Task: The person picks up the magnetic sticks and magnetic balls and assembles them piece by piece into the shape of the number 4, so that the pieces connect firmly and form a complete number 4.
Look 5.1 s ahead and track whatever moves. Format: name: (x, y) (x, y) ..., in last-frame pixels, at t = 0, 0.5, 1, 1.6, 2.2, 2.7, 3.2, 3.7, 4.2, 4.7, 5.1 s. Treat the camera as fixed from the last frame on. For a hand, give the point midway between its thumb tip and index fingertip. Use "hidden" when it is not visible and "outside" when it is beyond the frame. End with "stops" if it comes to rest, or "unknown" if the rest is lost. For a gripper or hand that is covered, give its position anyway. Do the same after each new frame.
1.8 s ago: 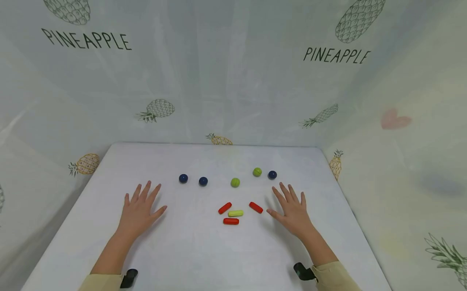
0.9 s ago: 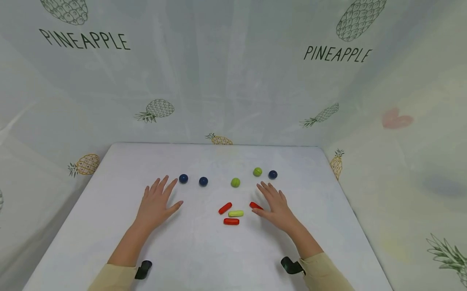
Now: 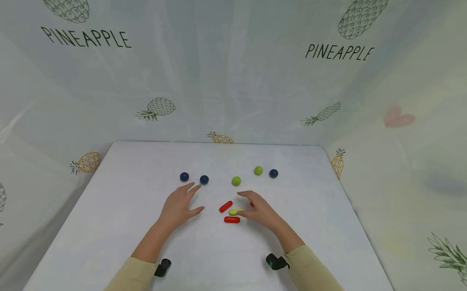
yellow-green magnetic stick: (235, 212) (235, 212) (235, 212) (236, 211) (237, 210) (240, 201) (244, 194) (244, 193) (242, 193) stops
left hand: (200, 200) (208, 207) (210, 211) (211, 213) (212, 213) (222, 206) (230, 198) (235, 188) (239, 181) stops
right hand: (238, 206) (234, 210) (233, 212) (233, 215) (233, 214) (238, 205) (242, 196) (243, 191) stops

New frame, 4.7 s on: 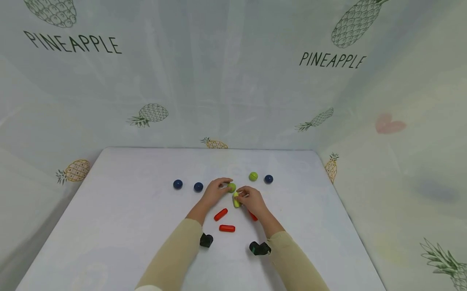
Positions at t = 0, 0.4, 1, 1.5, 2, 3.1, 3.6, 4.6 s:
right hand: (236, 197) (236, 197) (236, 198) (236, 198) (236, 199) (252, 186) (254, 179) (253, 177)

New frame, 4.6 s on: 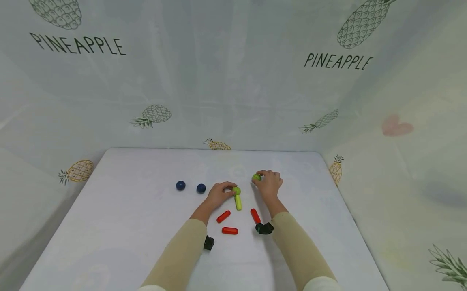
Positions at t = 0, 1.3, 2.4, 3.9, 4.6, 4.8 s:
green magnetic ball: (256, 179) (255, 182) (253, 192) (246, 208) (243, 214) (242, 214)
right hand: (256, 178) (255, 183) (251, 193) (245, 211) (243, 218) (242, 219)

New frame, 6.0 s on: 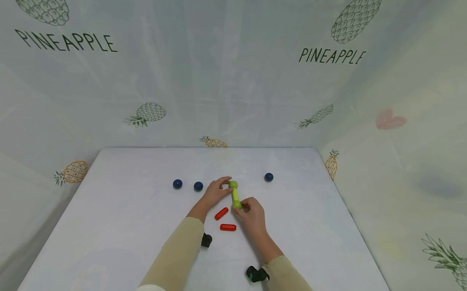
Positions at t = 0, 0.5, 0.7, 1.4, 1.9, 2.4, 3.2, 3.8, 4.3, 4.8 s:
right hand: (237, 209) (236, 204) (236, 202) (233, 201) (233, 201) (240, 203) (251, 209) (252, 213) (251, 213) (252, 209)

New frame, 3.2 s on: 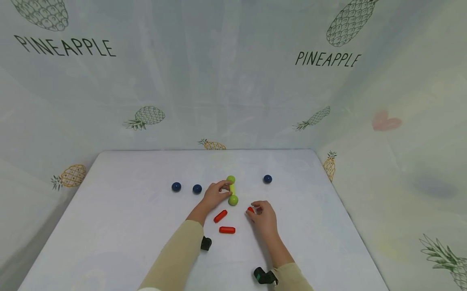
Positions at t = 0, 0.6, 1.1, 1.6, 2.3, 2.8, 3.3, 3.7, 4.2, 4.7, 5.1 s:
red magnetic stick: (251, 211) (251, 212) (251, 211) (253, 208) (252, 202) (248, 200) (246, 199) stops
right hand: (250, 211) (250, 215) (250, 215) (251, 211) (250, 205) (245, 203) (243, 202) (242, 202) stops

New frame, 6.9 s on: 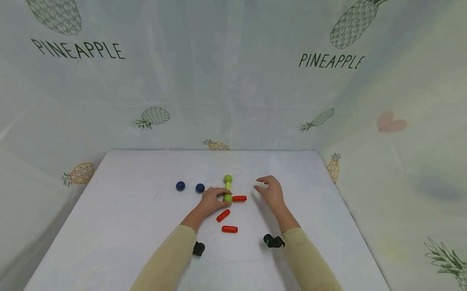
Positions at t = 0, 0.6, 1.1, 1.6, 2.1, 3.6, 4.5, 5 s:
dark blue magnetic ball: (270, 179) (270, 179) (271, 179) (271, 180) (270, 179) (264, 187) (257, 192) (255, 195)
right hand: (257, 185) (269, 178) (271, 179) (272, 181) (271, 181) (265, 189) (258, 194) (256, 197)

